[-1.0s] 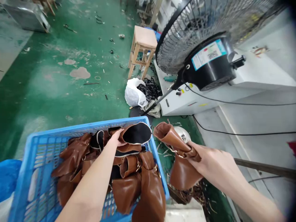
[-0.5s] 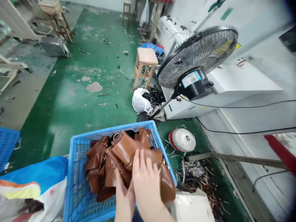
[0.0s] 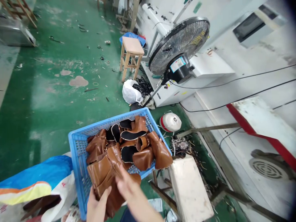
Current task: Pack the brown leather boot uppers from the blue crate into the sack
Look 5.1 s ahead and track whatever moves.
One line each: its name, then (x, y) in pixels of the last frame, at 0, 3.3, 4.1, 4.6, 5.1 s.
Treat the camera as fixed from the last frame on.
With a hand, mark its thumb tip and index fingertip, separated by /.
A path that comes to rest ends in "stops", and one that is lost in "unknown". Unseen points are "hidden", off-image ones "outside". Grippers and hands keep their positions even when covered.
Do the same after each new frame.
white woven sack with blue, orange and yellow stripes: (39, 188) (39, 188) (34, 191) (31, 194) (23, 198)
bunch of brown leather boot uppers: (110, 179) outside (41, 194) (31, 197) (44, 194)
right hand: (123, 179)/(125, 163) outside (39, 191)/(49, 186) (35, 184)/(39, 183) (38, 184)/(45, 181)

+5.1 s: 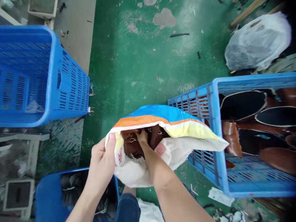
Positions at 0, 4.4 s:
left hand: (115, 135)/(122, 139) outside
right hand: (136, 130)/(138, 129) outside

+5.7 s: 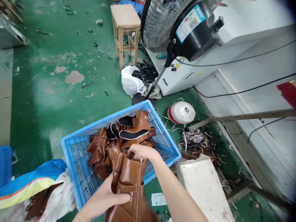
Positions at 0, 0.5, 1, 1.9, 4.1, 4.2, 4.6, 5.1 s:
white woven sack with blue, orange and yellow stripes: (37, 192) (37, 192) (37, 192) (37, 192) (8, 204) (7, 207) outside (6, 206)
bunch of brown leather boot uppers: (129, 191) (102, 183) (96, 188) outside hidden (28, 191) (24, 201) (49, 188)
brown leather boot upper: (146, 146) (137, 148) (139, 155) hidden hidden hidden hidden hidden
left hand: (127, 196)/(128, 170) (91, 180)/(88, 176) (86, 183)/(83, 180) outside outside outside outside outside
right hand: (128, 161)/(132, 160) (145, 132)/(147, 131) (143, 150)/(144, 151) outside/(99, 215) unknown

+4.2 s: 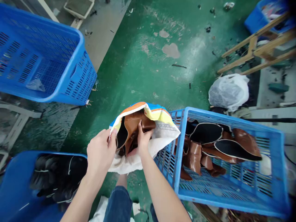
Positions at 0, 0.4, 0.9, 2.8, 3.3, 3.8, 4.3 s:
white woven sack with blue, orange and yellow stripes: (141, 136) (137, 140) (140, 135) (168, 146) stops
bunch of brown leather boot uppers: (134, 129) (130, 136) (131, 135) hidden hidden hidden hidden
bunch of brown leather boot uppers: hidden hidden hidden outside (289, 173) (244, 155) (234, 152)
left hand: (113, 130)/(110, 142) (106, 132)/(105, 143) (108, 143)/(106, 154) unknown
right hand: (142, 125)/(150, 124) (121, 129)/(123, 120) (115, 127)/(116, 123) outside (294, 175)/(280, 171) (242, 150)/(236, 150) (238, 152)/(233, 152)

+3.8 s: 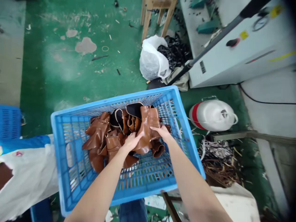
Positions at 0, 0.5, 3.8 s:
white woven sack with blue, orange and yellow stripes: (25, 176) (25, 176) outside
bunch of brown leather boot uppers: (147, 129) (142, 131) outside
left hand: (140, 133)/(137, 133) (116, 154)/(112, 156) (23, 180)/(24, 177)
right hand: (153, 123)/(152, 124) (150, 128)/(150, 128) outside/(2, 168)

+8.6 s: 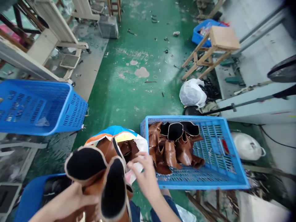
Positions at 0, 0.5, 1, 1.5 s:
white woven sack with blue, orange and yellow stripes: (118, 147) (122, 155) (124, 153) (121, 158)
bunch of brown leather boot uppers: (106, 178) (123, 154) (129, 157) (127, 159)
right hand: (127, 164)/(129, 167) (149, 154)/(143, 141) (147, 152)/(144, 137) (147, 155)/(143, 139)

